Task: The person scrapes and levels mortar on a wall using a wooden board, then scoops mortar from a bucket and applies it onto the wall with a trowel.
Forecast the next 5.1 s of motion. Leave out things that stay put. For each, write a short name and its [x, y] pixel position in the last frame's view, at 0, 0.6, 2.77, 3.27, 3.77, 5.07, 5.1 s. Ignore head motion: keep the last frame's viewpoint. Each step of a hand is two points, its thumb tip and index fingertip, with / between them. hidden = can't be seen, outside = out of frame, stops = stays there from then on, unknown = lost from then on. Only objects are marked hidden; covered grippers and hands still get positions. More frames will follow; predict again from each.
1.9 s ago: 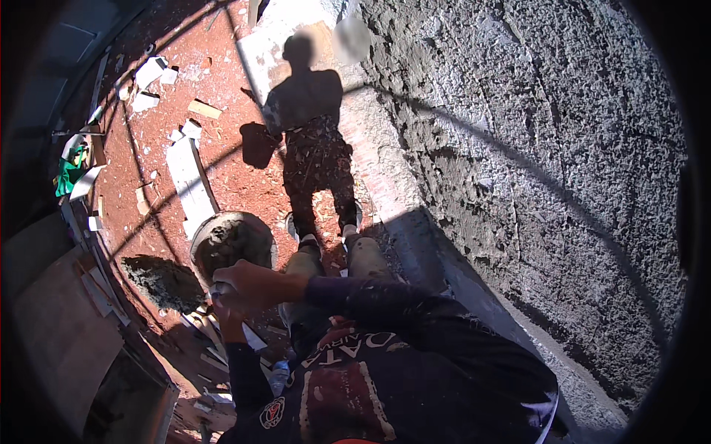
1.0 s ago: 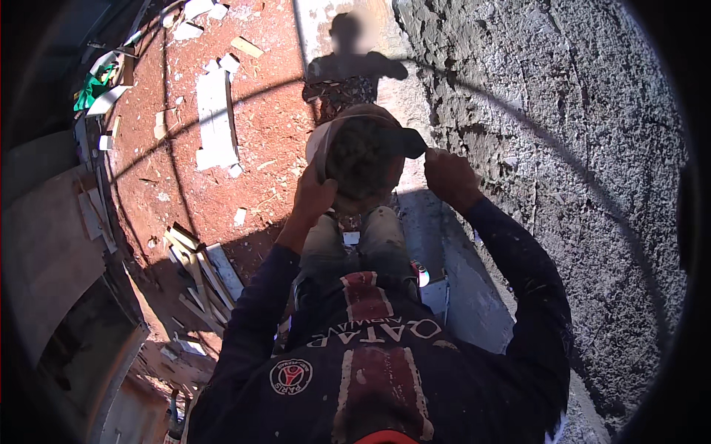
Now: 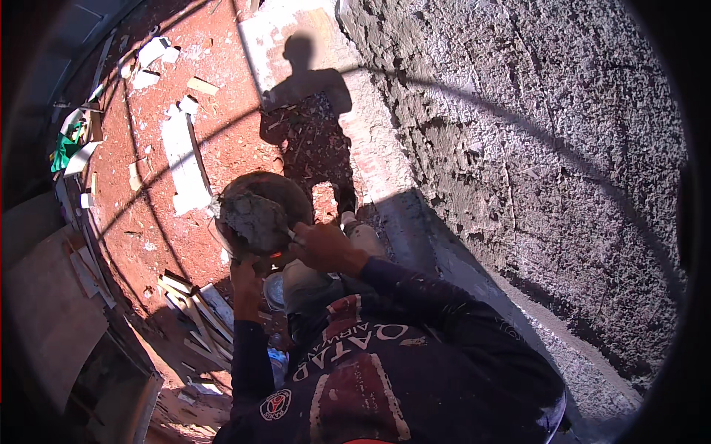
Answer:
pointed steel trowel: [267, 224] [520, 78] [504, 131] [360, 229] [322, 254] outside outside
mortar-stained bucket: [263, 218] [276, 251] [283, 290] [339, 228] [304, 243] [223, 170] [229, 159]
left hand: [255, 257]/[249, 249] [270, 285]/[261, 280] [283, 327]/[279, 321] [322, 257]/[308, 228] [281, 264]/[280, 239] [205, 204]/[200, 194] [210, 189]/[206, 179]
right hand: [291, 250]/[302, 237] [532, 109]/[524, 113] [516, 165]/[511, 165] [390, 250]/[394, 247] [343, 286]/[351, 273] outside [448, 9]/[456, 10]

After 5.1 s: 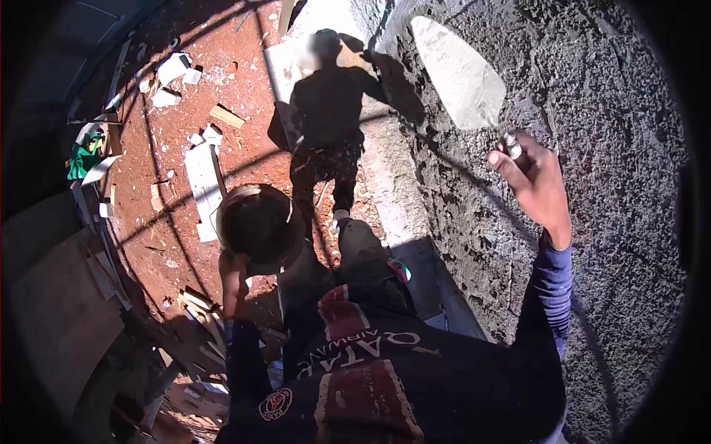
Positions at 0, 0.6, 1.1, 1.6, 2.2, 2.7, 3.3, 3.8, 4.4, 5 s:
pointed steel trowel: [471, 91] [292, 168] [263, 167] [251, 119] [359, 88] [356, 119] [256, 176] [225, 178] [530, 91] [421, 30]
mortar-stained bucket: [260, 229] [286, 156] [245, 167] [189, 219] [277, 153] [265, 127] [243, 150] [225, 173] [208, 255] [261, 170]
left hand: [244, 259]/[238, 246] [258, 181]/[260, 156] [218, 196]/[216, 176] [180, 252]/[184, 248] [242, 165]/[236, 155] [250, 118]/[262, 94] [215, 147]/[215, 135] [191, 194]/[190, 186] [187, 291]/[184, 286] [227, 195]/[225, 185]
right hand: [501, 159]/[508, 152] [300, 210]/[313, 200] [279, 197]/[290, 191] [297, 134]/[305, 145] [389, 121]/[398, 113] [393, 171]/[394, 150] [276, 221]/[284, 203] [252, 210]/[267, 199] [540, 131]/[532, 134] [413, 55]/[421, 59]

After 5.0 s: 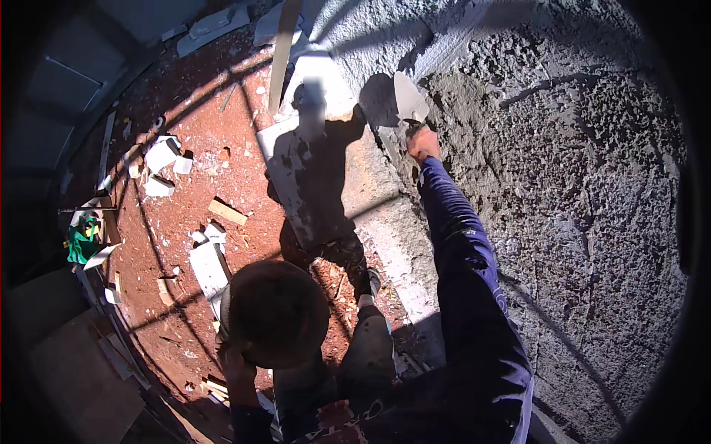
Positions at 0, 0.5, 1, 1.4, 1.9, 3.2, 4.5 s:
pointed steel trowel: [411, 104] [400, 103] [299, 225] [360, 175] [322, 313] [308, 243] [332, 362]
mortar-stained bucket: [274, 314] [224, 307] [230, 345] [259, 371] [298, 333] [250, 404] [321, 389]
left hand: [247, 347]/[241, 335] [203, 326]/[194, 306] [197, 373]/[208, 370] [240, 395]/[234, 389] [284, 323]/[281, 320] [243, 426]/[241, 426] [295, 397]/[290, 389]
right hand: [406, 136]/[415, 139] [416, 157]/[435, 158] [325, 215]/[325, 225] [464, 226]/[457, 210] [357, 332]/[363, 324] [329, 244]/[339, 255] [355, 388]/[358, 374]

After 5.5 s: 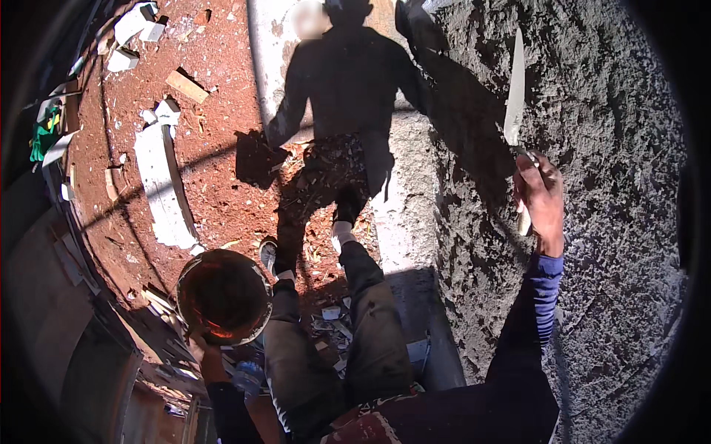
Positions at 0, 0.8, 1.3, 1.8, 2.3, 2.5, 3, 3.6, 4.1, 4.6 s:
pointed steel trowel: [514, 117] [271, 371] [207, 323] [322, 146] [438, 378] [307, 335] [217, 399] [173, 326] [528, 191] [314, 415]
mortar-stained bucket: [224, 296] [215, 401] [192, 297] [171, 314] [220, 287] [197, 378] [157, 423] [174, 298] [213, 323] [250, 412]
left hand: [208, 325]/[206, 323] [234, 402]/[223, 411] [154, 306]/[145, 302] [161, 342]/[157, 338] [179, 295]/[166, 282] [188, 379]/[173, 359] [179, 427]/[165, 428] [157, 330]/[152, 323] [189, 350]/[189, 346] [246, 412]/[240, 412]
right hand: [522, 166]/[512, 161] [281, 393]/[285, 378] [234, 366]/[258, 348] [359, 178]/[363, 197] [473, 434]/[490, 420] [360, 390]/[373, 383] [221, 410]/[225, 405] [214, 361]/[220, 349] [507, 237]/[502, 235] [346, 437]/[353, 424]

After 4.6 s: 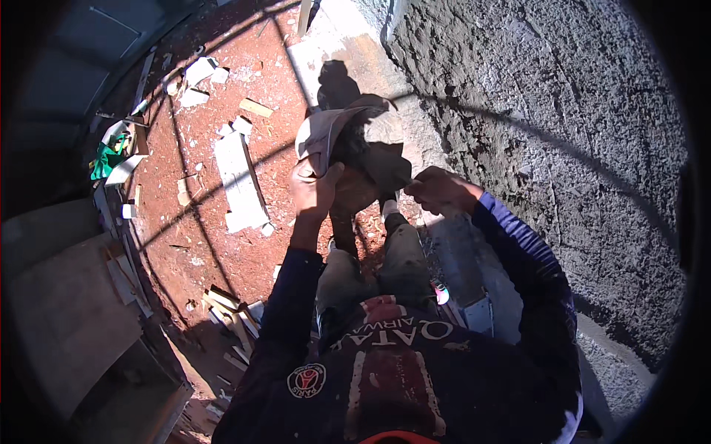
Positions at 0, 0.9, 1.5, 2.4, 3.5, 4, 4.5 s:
pointed steel trowel: [386, 166] [305, 193] [334, 180] [432, 170] [337, 203] [442, 161] [439, 170]
mortar-stained bucket: [344, 153] [286, 167] [271, 258] [400, 179] [276, 274] [349, 214] [402, 169]
left hand: [340, 166]/[336, 164] [288, 167]/[264, 187] [258, 280]/[255, 275] [405, 176]/[394, 175] [258, 290]/[256, 285] [326, 222]/[323, 218] [365, 163]/[359, 139]
right hand: [416, 195]/[419, 195] [317, 228]/[319, 214] [358, 192]/[362, 201] [445, 190]/[454, 189] [365, 217]/[368, 221] [471, 197]/[468, 200] [456, 186]/[462, 187]

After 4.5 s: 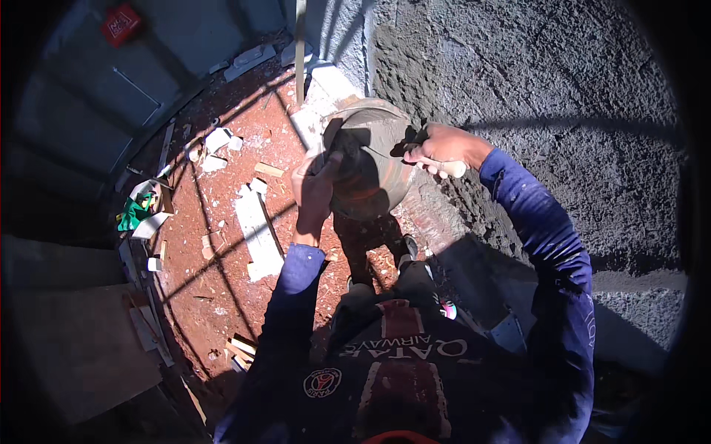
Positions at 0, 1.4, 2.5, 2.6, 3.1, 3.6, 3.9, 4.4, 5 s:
pointed steel trowel: [391, 153] [295, 153] [312, 182] [300, 193] [292, 276] [455, 178] [450, 179] [389, 267] [341, 236]
mortar-stained bucket: [364, 159] [299, 132] [299, 161] [298, 168] [273, 271] [313, 342] [347, 325] [326, 327] [298, 327]
left hand: [336, 156]/[332, 145] [243, 135]/[236, 109] [275, 160]/[241, 171] [269, 168]/[243, 179] [242, 285]/[244, 283] [295, 354]/[290, 351] [334, 344]/[336, 345] [336, 344]/[339, 348] [316, 333]/[327, 326]
right hand: [407, 160]/[415, 163] [331, 199]/[321, 188] [337, 201]/[331, 190] [321, 218]/[325, 216] [313, 302]/[318, 297] [467, 188]/[468, 197] [468, 197]/[472, 201] [410, 266]/[419, 263] [355, 224]/[361, 219]

